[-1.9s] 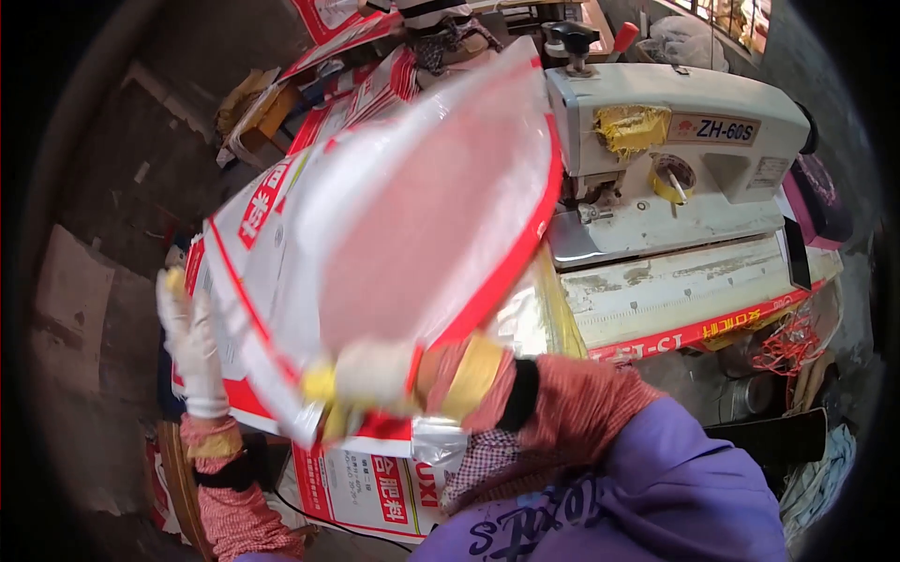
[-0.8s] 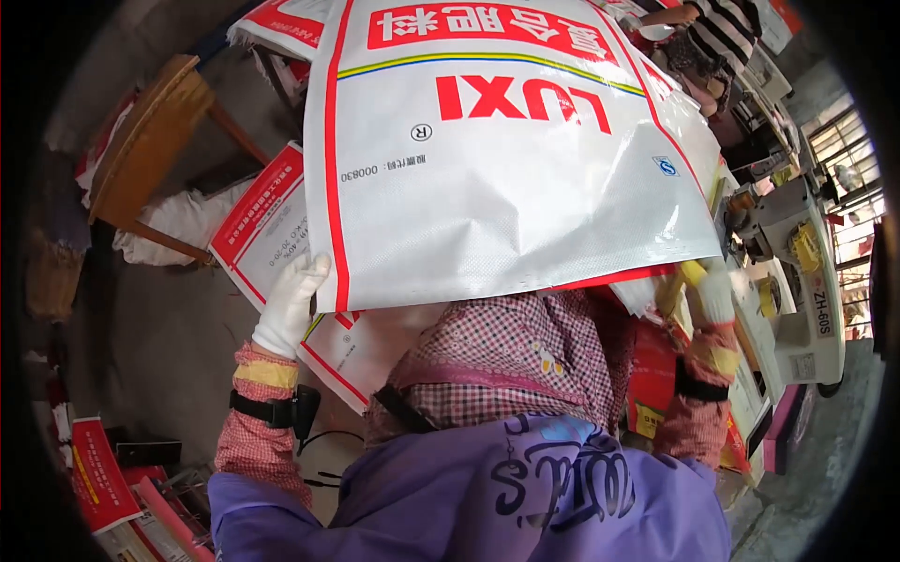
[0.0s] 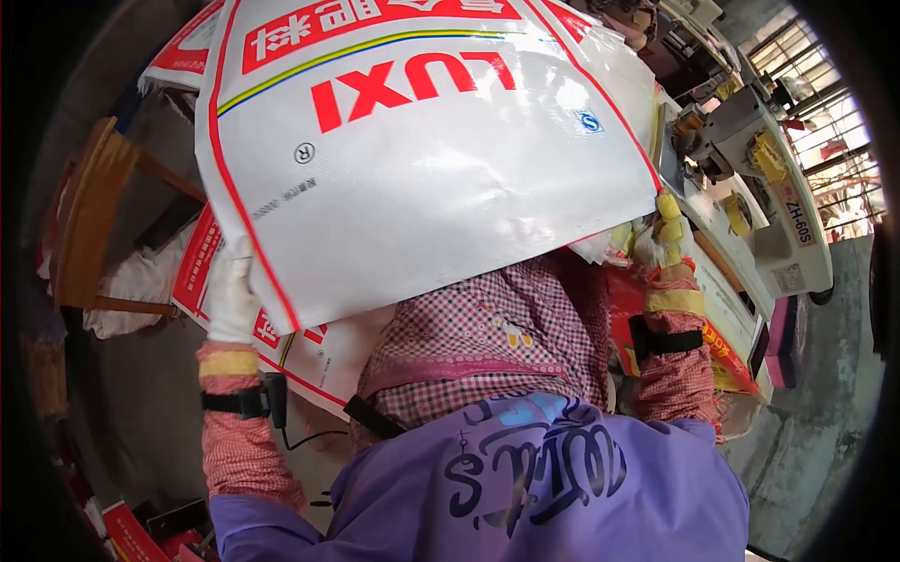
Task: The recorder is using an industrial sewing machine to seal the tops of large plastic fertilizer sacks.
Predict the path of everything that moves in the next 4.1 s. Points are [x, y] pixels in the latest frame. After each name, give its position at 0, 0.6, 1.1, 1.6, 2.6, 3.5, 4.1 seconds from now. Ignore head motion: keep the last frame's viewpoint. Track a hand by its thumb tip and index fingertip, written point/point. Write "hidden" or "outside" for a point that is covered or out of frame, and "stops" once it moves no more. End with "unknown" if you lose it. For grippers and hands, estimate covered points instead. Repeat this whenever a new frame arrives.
red and white LUXI fertilizer sack: [422, 126] [203, 284] [281, 296] [311, 284] [326, 273] stops
red and white LUXI fertilizer sack: [183, 53] [183, 53] [183, 53] [183, 53] [183, 53] [397, 37] [377, 50]
left hand: [240, 246]/[258, 241] [234, 440]/[240, 440] [295, 431]/[300, 423] [322, 387]/[325, 386] [235, 136]/[230, 123] [498, 137]/[491, 133] [427, 9]/[416, 18]
right hand: [661, 191]/[651, 182] [366, 225]/[382, 243] [410, 240]/[415, 238] [469, 263]/[461, 255] [772, 90]/[775, 84] [593, 133]/[598, 118] [544, 113]/[546, 118]

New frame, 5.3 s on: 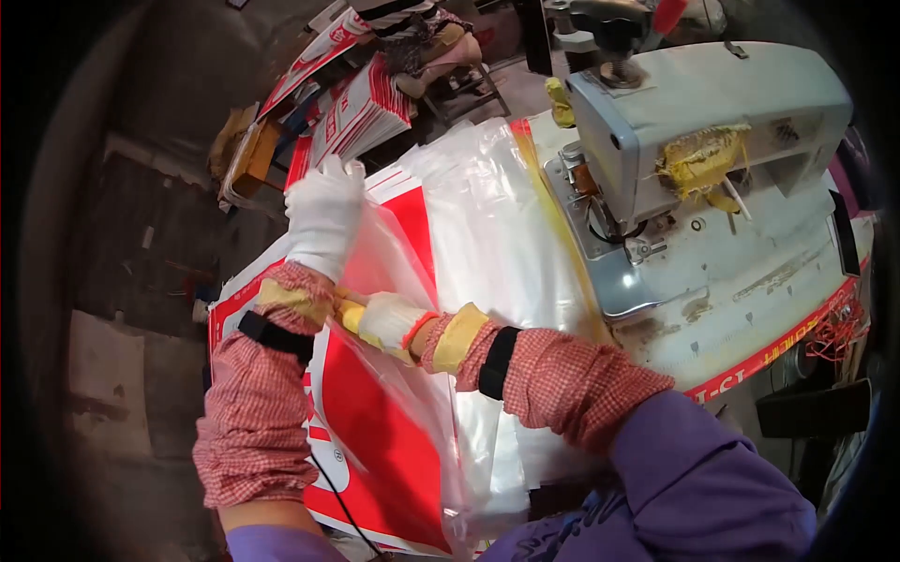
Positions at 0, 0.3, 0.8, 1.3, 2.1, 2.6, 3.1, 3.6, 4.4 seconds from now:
red and white LUXI fertilizer sack: [373, 379] [363, 354] [394, 369] [392, 387] [475, 396] [478, 399] [482, 327] [447, 251] [430, 281]
left hand: [355, 192]/[356, 185] [295, 156]/[294, 153] [293, 58]/[293, 56] [347, 76]/[350, 70] [540, 198]/[534, 195] [565, 237]/[548, 226] [497, 85]/[499, 65] [673, 483]/[706, 451] [612, 559]/[604, 554]
right hand: [353, 322]/[343, 317] [391, 444]/[395, 444] [586, 452]/[579, 429] [577, 421]/[580, 377] [679, 461]/[669, 447] [688, 489]/[694, 475] [635, 320]/[620, 290] [602, 286]/[593, 272] [618, 361]/[611, 353]

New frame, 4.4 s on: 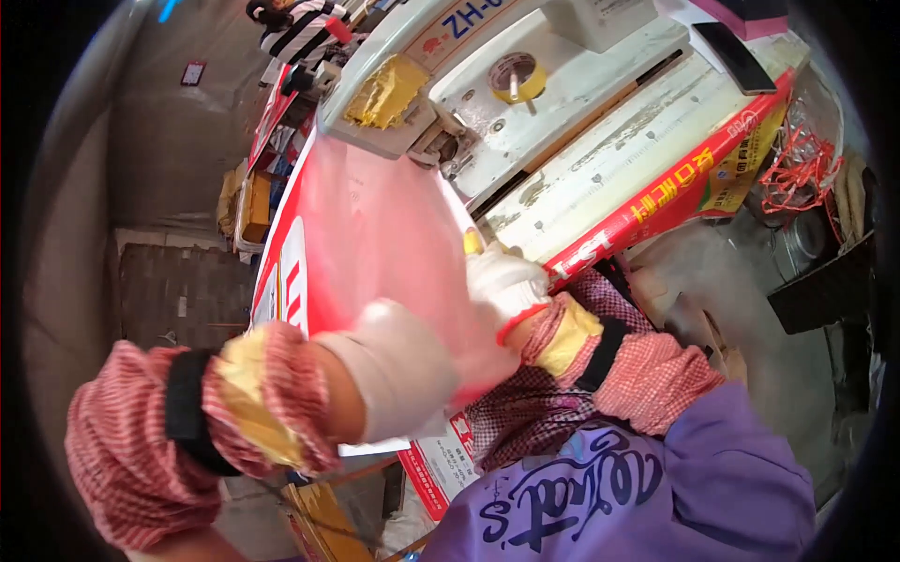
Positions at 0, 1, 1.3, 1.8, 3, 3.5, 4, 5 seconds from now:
red and white LUXI fertilizer sack: [366, 253] [371, 228] [372, 242] [353, 219] [327, 179] [263, 306] [317, 370] [428, 484]
left hand: [421, 410]/[412, 404] [350, 302]/[334, 265] [386, 428]/[381, 424] [460, 339]/[455, 336] [353, 235]/[348, 232] [266, 399]/[262, 382] [347, 459]/[353, 445] [549, 515]/[552, 510]
right hand: [483, 263]/[485, 260] [448, 227]/[453, 214] [463, 232]/[468, 217] [464, 239]/[471, 229] [411, 230]/[409, 194] [303, 371]/[307, 387] [423, 245]/[411, 255] [475, 387]/[477, 380]

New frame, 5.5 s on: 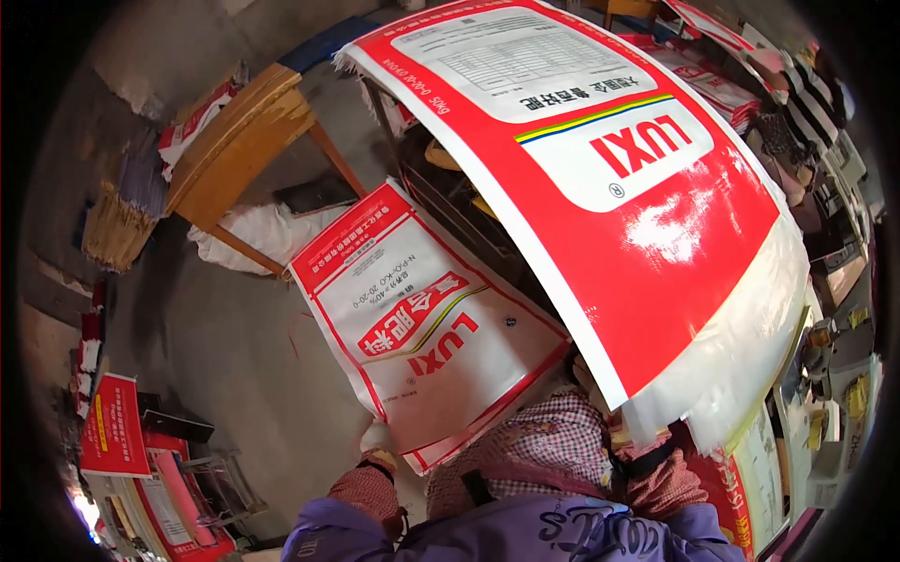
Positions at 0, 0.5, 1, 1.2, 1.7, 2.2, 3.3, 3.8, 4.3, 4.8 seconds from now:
red and white LUXI fertilizer sack: [422, 323] [524, 413] stops
red and white LUXI fertilizer sack: [619, 169] [619, 169] [614, 167] [616, 164] [615, 158] [627, 182] [554, 209] [651, 188] [643, 209] [587, 259]
left hand: [387, 429]/[384, 425] [416, 344]/[402, 336] [683, 341]/[681, 329] [704, 317]/[693, 319] [736, 279]/[718, 289] [705, 265]/[710, 257] [791, 212]/[791, 208] unknown
right hand: [619, 422]/[617, 416] [608, 410]/[606, 405] [679, 435]/[666, 424] [713, 351]/[707, 342] [703, 323]/[701, 324] [603, 368]/[587, 354] [717, 234]/[710, 211] [715, 366]/[709, 344] [766, 406]/[779, 380] [763, 417]/[768, 395]

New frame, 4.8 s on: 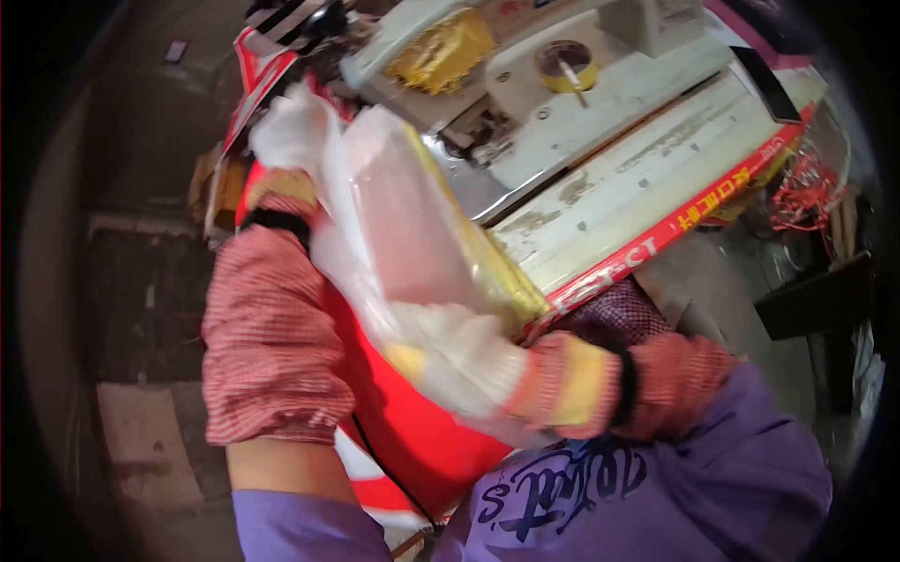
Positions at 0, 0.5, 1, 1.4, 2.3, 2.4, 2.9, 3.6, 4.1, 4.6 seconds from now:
red and white LUXI fertilizer sack: [387, 386] [455, 327] [442, 305] [394, 248] [379, 240] [378, 269] [400, 279] [378, 261] [362, 188] [396, 235]
left hand: [296, 103]/[290, 108] [425, 151]/[428, 141] [424, 128]/[420, 125] [376, 121]/[373, 106] [468, 469]/[459, 460] [525, 467]/[519, 460] [518, 469]/[513, 463] [376, 459]/[373, 448] [472, 336]/[453, 321] [402, 454]/[393, 443]
right hand: [427, 355]/[416, 334] [621, 325]/[606, 311] [582, 321]/[573, 287] [482, 194]/[480, 185] [472, 228]/[470, 223] [470, 245]/[471, 238] [499, 244]/[504, 221] [469, 225]/[474, 202] [454, 198]/[467, 201] [467, 232]/[466, 216]

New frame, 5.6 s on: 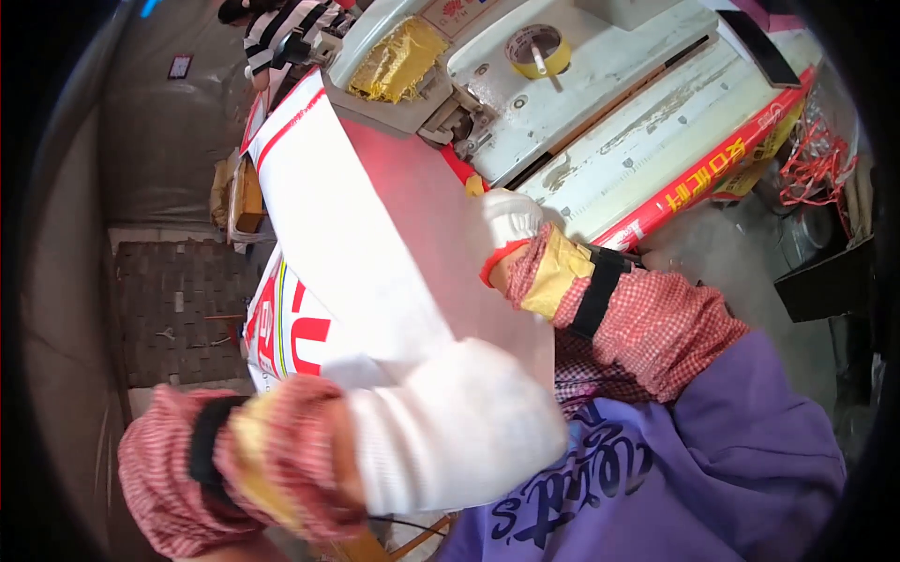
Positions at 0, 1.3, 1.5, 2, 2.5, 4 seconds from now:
red and white LUXI fertilizer sack: [380, 253] [267, 274] [306, 304] [354, 439] [436, 503] [484, 470]
left hand: [490, 445]/[498, 438] [264, 403]/[303, 386] [307, 385]/[327, 369] [421, 539]/[427, 526] [544, 549]/[552, 549] [537, 503]/[527, 516]
right hand: [465, 228]/[474, 225] [307, 349]/[319, 357] [376, 419]/[388, 401] [417, 334]/[416, 330] [467, 415]/[478, 419] [511, 390]/[506, 386]

